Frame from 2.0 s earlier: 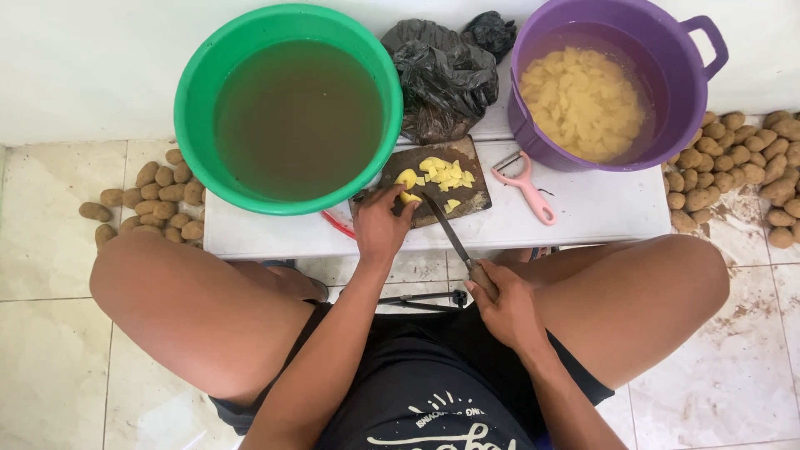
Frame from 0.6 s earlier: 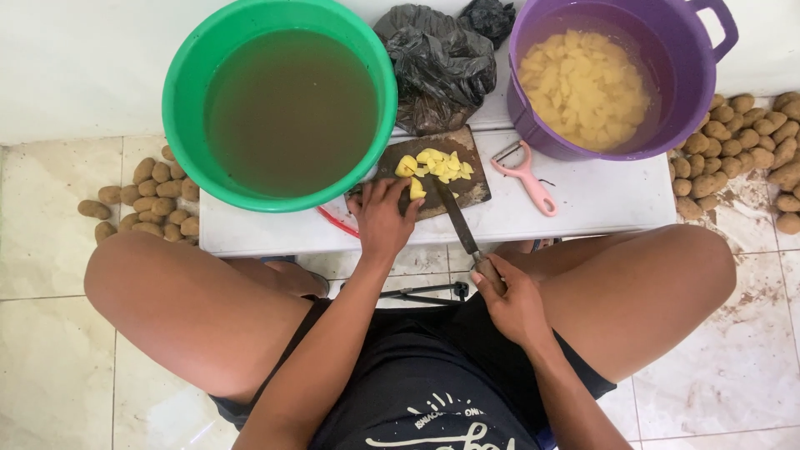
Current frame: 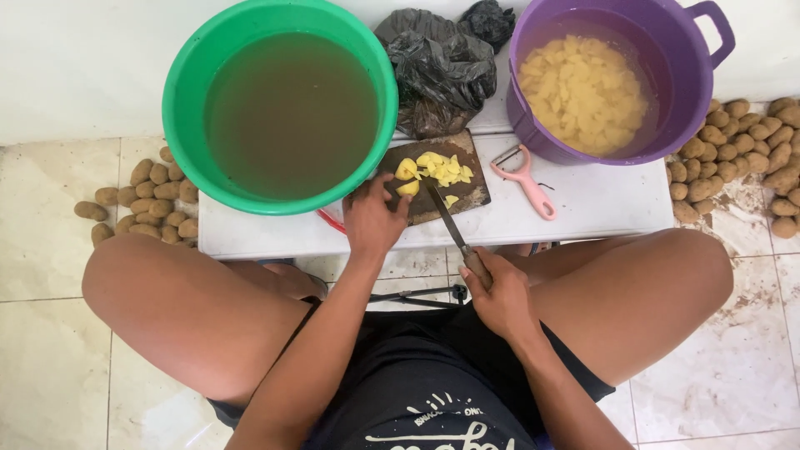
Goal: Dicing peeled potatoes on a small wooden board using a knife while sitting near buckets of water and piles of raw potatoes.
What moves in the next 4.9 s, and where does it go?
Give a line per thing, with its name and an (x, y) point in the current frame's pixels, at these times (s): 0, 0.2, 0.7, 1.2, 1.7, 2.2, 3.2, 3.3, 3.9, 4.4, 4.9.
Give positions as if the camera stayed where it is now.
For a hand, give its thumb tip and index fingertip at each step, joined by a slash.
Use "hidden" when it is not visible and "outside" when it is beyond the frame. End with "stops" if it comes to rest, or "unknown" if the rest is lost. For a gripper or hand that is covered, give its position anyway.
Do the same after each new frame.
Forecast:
kitchen knife: (455, 234) (454, 240) (460, 242) (442, 215) (449, 211) (441, 228) stops
left hand: (408, 201)/(396, 179) (413, 197)/(404, 184) (411, 200)/(417, 181) stops
right hand: (463, 269)/(477, 247) (462, 278)/(475, 256) (470, 285)/(483, 267) (445, 252)/(461, 236) (453, 248)/(469, 230) (448, 268)/(461, 248) (433, 266)/(448, 245) (432, 257)/(447, 238) (442, 265)/(457, 248) (436, 269)/(453, 249) (437, 270)/(454, 251)

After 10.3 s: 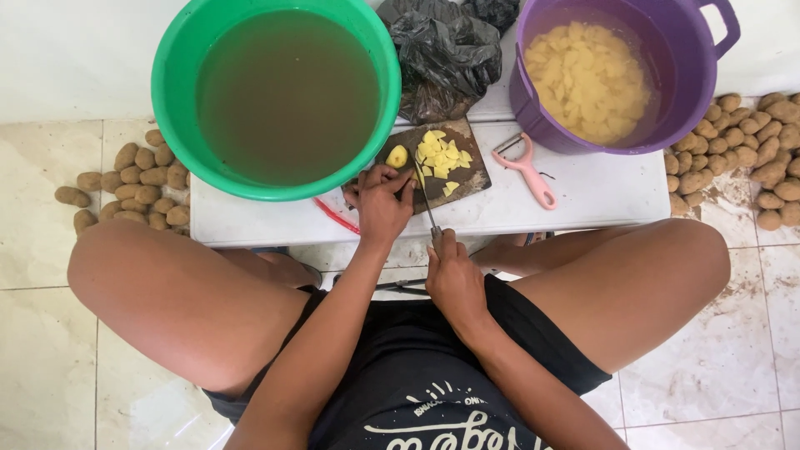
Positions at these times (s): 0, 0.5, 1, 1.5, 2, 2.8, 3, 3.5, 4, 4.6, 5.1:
right hand: (429, 251)/(446, 230) (434, 258)/(451, 241) (435, 260)/(450, 240) (435, 255)/(451, 235) (435, 260)/(449, 238) (439, 260)/(455, 242) (438, 261)/(452, 241) (433, 263)/(450, 242) (438, 269)/(454, 250) (436, 267)/(450, 247) (434, 263)/(449, 245)

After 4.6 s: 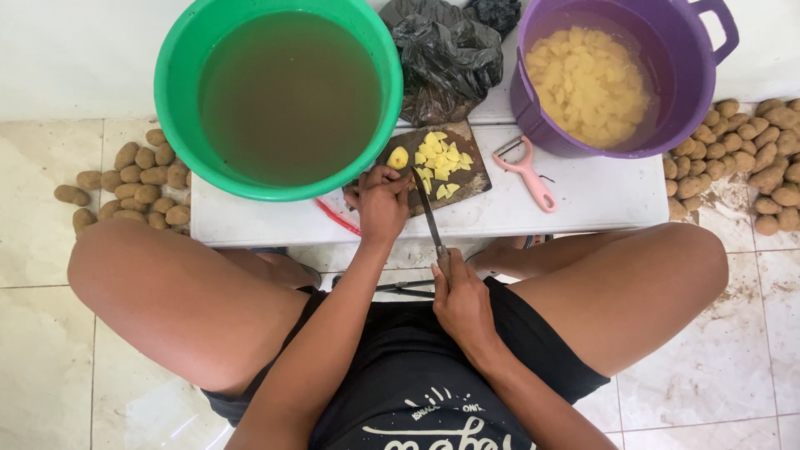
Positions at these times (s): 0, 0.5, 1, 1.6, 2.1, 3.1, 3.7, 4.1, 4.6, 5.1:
kitchen knife: (431, 222) (430, 221) (437, 228) (464, 214) (490, 216) (453, 229) (438, 220) (434, 215) (422, 210) (418, 209)
peeled potato chunk: (398, 159) (398, 159) (398, 159) (398, 159) (400, 161) (404, 165) (398, 178) stops
left hand: (410, 183)/(412, 177) (410, 184)/(412, 179) (412, 184)/(414, 180) (443, 190)/(419, 166) (447, 161)/(428, 142) (403, 174)/(407, 155) (401, 190)/(390, 172) (399, 182)/(399, 170) stops
right hand: (436, 268)/(450, 248) (434, 264)/(449, 246) (441, 273)/(457, 255) (475, 259)/(482, 228) (517, 267)/(511, 238) (467, 270)/(473, 243) (448, 258)/(458, 231) (440, 253)/(451, 240) (424, 252)/(438, 235) (421, 251)/(437, 234)

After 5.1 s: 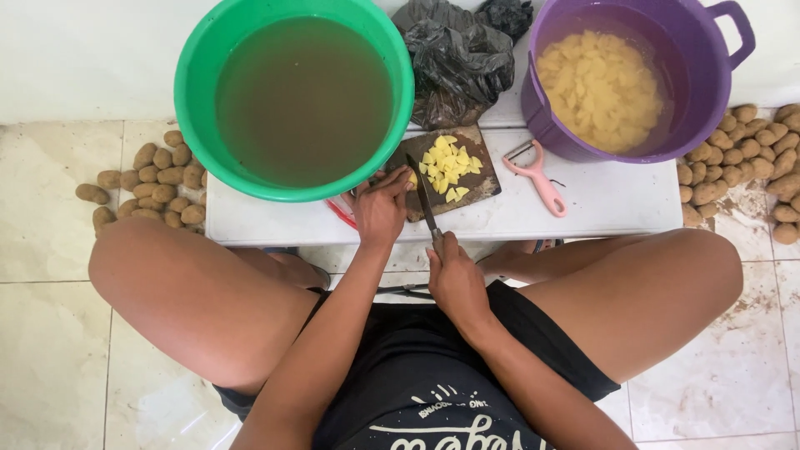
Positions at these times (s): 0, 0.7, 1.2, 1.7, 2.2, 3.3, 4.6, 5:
kitchen knife: (428, 211) (429, 204) (428, 209) (424, 205) (441, 221) (436, 234) (427, 219) (439, 230)
right hand: (430, 253)/(445, 236) (430, 246)/(450, 226) (429, 251)/(445, 231) (428, 246)/(444, 229) (446, 267)/(462, 250) (441, 279)/(459, 258) (431, 266)/(449, 246) (444, 275)/(460, 257)

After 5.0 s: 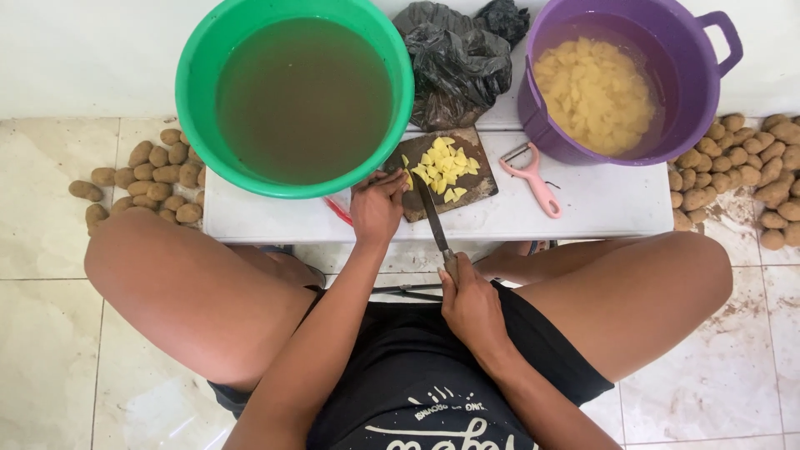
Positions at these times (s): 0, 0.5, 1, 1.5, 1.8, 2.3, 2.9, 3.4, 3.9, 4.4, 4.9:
kitchen knife: (438, 229) (428, 222) (435, 232) (446, 235) (430, 224) (422, 213) (436, 233) (425, 221) (434, 238) (427, 226) (422, 218)
right hand: (442, 273)/(458, 256) (434, 267)/(449, 249) (440, 276)/(456, 258) (453, 280)/(467, 260) (436, 268)/(452, 249) (425, 253)/(445, 235) (443, 279)/(459, 261) (431, 267)/(450, 247) (440, 287)/(459, 265) (435, 270)/(451, 251) (429, 264)/(445, 243)

